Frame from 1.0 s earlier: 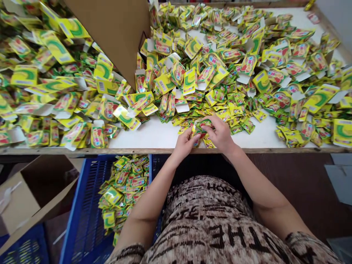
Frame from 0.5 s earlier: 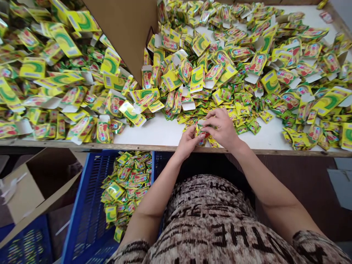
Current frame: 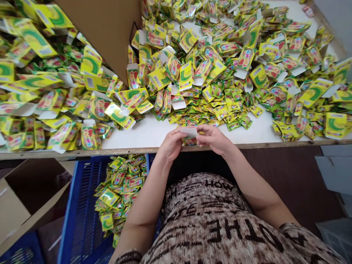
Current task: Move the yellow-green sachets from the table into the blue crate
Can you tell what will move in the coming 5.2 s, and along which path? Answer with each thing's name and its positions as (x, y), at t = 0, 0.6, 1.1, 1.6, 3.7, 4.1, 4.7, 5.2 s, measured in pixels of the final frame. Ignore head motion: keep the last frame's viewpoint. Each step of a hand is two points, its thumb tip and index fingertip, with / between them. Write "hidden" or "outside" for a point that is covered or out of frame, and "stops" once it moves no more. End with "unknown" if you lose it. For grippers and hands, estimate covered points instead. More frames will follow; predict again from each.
small yellow-green carton: (189, 136) (198, 136) (197, 133) (198, 134) hidden hidden hidden hidden
small yellow-green carton: (177, 96) (177, 96) (177, 96) (177, 96) hidden hidden hidden (179, 109)
green sachet: hidden hidden hidden hidden hidden (250, 138) (244, 133) (241, 131)
left hand: (190, 135)/(193, 129) (204, 132)/(203, 122) (191, 122)/(192, 120) (199, 127)/(196, 124) (174, 118)/(177, 126) (177, 122)/(179, 112) (179, 105)/(191, 98) (182, 116)/(182, 102)
right hand: (197, 138)/(195, 132) (199, 132)/(200, 131) (195, 123)/(194, 122) (198, 126)/(200, 127) unknown

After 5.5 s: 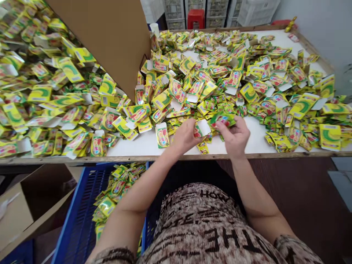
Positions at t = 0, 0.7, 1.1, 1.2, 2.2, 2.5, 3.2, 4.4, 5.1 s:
small yellow-green carton: (199, 130) (192, 139) (190, 142) (190, 142) (189, 143) (189, 143) (188, 144) (190, 143) (155, 187)
green sachet: (223, 120) (199, 132) (194, 136) (194, 137) hidden hidden hidden hidden hidden
left hand: (201, 136)/(196, 126) (200, 141)/(193, 138) (199, 143)/(198, 137) (199, 144)/(198, 138) (198, 145)/(197, 139) (199, 145)/(197, 137) (188, 138)/(195, 135) (191, 138)/(192, 136) (157, 180)/(157, 175)
right hand: (219, 124)/(222, 121) (202, 135)/(197, 131) (198, 133)/(195, 134) (199, 134)/(196, 135) (192, 143)/(192, 145) (194, 137)/(195, 140) (196, 137)/(198, 135) (191, 138)/(193, 137) (243, 115)/(245, 111)

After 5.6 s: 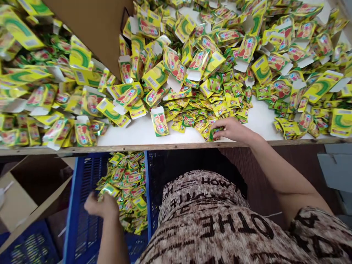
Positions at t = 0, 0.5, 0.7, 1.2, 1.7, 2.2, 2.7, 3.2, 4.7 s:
small yellow-green carton: (159, 122) (158, 124) (164, 122) (192, 132) (192, 130) (191, 135) (191, 132) (190, 135) hidden
green sachet: (216, 133) (206, 134) (208, 134) (196, 120) (195, 124) hidden hidden hidden hidden
left hand: (116, 187)/(117, 176) (154, 119)/(155, 108) (170, 123)/(157, 116) (192, 130)/(191, 128) (195, 134)/(192, 130) (188, 129)/(191, 129) (187, 126)/(186, 121) (190, 129)/(190, 126) (94, 176)/(89, 164)
right hand: (210, 137)/(210, 133) (206, 139)/(201, 131) (208, 140)/(207, 135) (196, 119)/(193, 118) (196, 124)/(191, 125) (197, 129)/(199, 129) (191, 124)/(189, 122) (192, 129)/(192, 127) (246, 95)/(248, 86)

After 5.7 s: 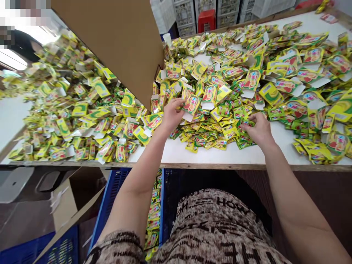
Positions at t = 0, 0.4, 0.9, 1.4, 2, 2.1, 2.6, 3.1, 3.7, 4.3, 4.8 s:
small yellow-green carton: (190, 104) (205, 151) (213, 145) (216, 152) (213, 154) (213, 154) (212, 155) (216, 155) (215, 157) (151, 202) hidden
green sachet: (247, 122) (224, 130) (231, 142) (220, 143) hidden hidden hidden hidden hidden hidden hidden
green sachet: hidden hidden hidden hidden hidden hidden hidden hidden hidden (251, 125) (251, 139)
left hand: (183, 110)/(185, 103) (203, 143)/(205, 136) (223, 152)/(215, 141) (223, 156)/(218, 152) (219, 155)/(218, 148) (215, 152)/(218, 147) (211, 148)/(210, 142) (215, 151)/(215, 148) (219, 157)/(223, 150) (156, 203)/(155, 202) (120, 211)/(122, 215)
right hand: (241, 126)/(248, 120) (221, 135)/(222, 128) (230, 140)/(230, 139) (216, 145)/(218, 146) (216, 150)/(215, 155) (220, 148)/(218, 149) (217, 145)/(214, 143) (215, 148)/(216, 146) (243, 138)/(241, 130) (244, 135)/(245, 123) (244, 144)/(249, 137)

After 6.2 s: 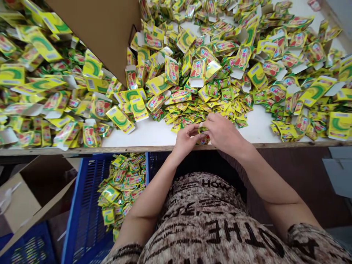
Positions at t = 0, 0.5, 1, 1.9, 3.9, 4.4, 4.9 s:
green sachet: hidden hidden hidden hidden (251, 114) (252, 122) (257, 122)
left hand: (208, 136)/(205, 129) (205, 137)/(205, 132) (204, 136)/(206, 131) (202, 126)/(202, 121) unknown
right hand: (209, 130)/(203, 130) (204, 136)/(202, 140) (203, 139)/(200, 140) (206, 123)/(203, 123) (244, 121)/(247, 113) (243, 123)/(253, 125) (251, 124)/(257, 122)

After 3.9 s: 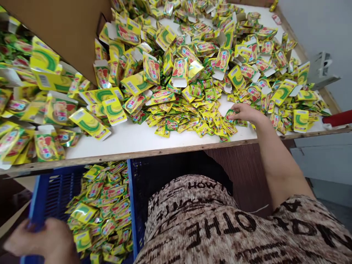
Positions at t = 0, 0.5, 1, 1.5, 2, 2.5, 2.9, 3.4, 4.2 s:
small yellow-green carton: (137, 83) (137, 83) (140, 89) (183, 127) (187, 131) (181, 134) (184, 137) (184, 136) (174, 134)
green sachet: (232, 113) (233, 120) (238, 120) (207, 109) (195, 126) hidden hidden hidden hidden
right hand: (226, 120)/(229, 112) (225, 121)/(235, 123) (233, 122)/(237, 120) (204, 110)/(207, 110) (195, 128)/(199, 131) (180, 136)/(180, 136) (186, 135)/(186, 134) (180, 126)/(182, 126) (220, 128)/(217, 123)

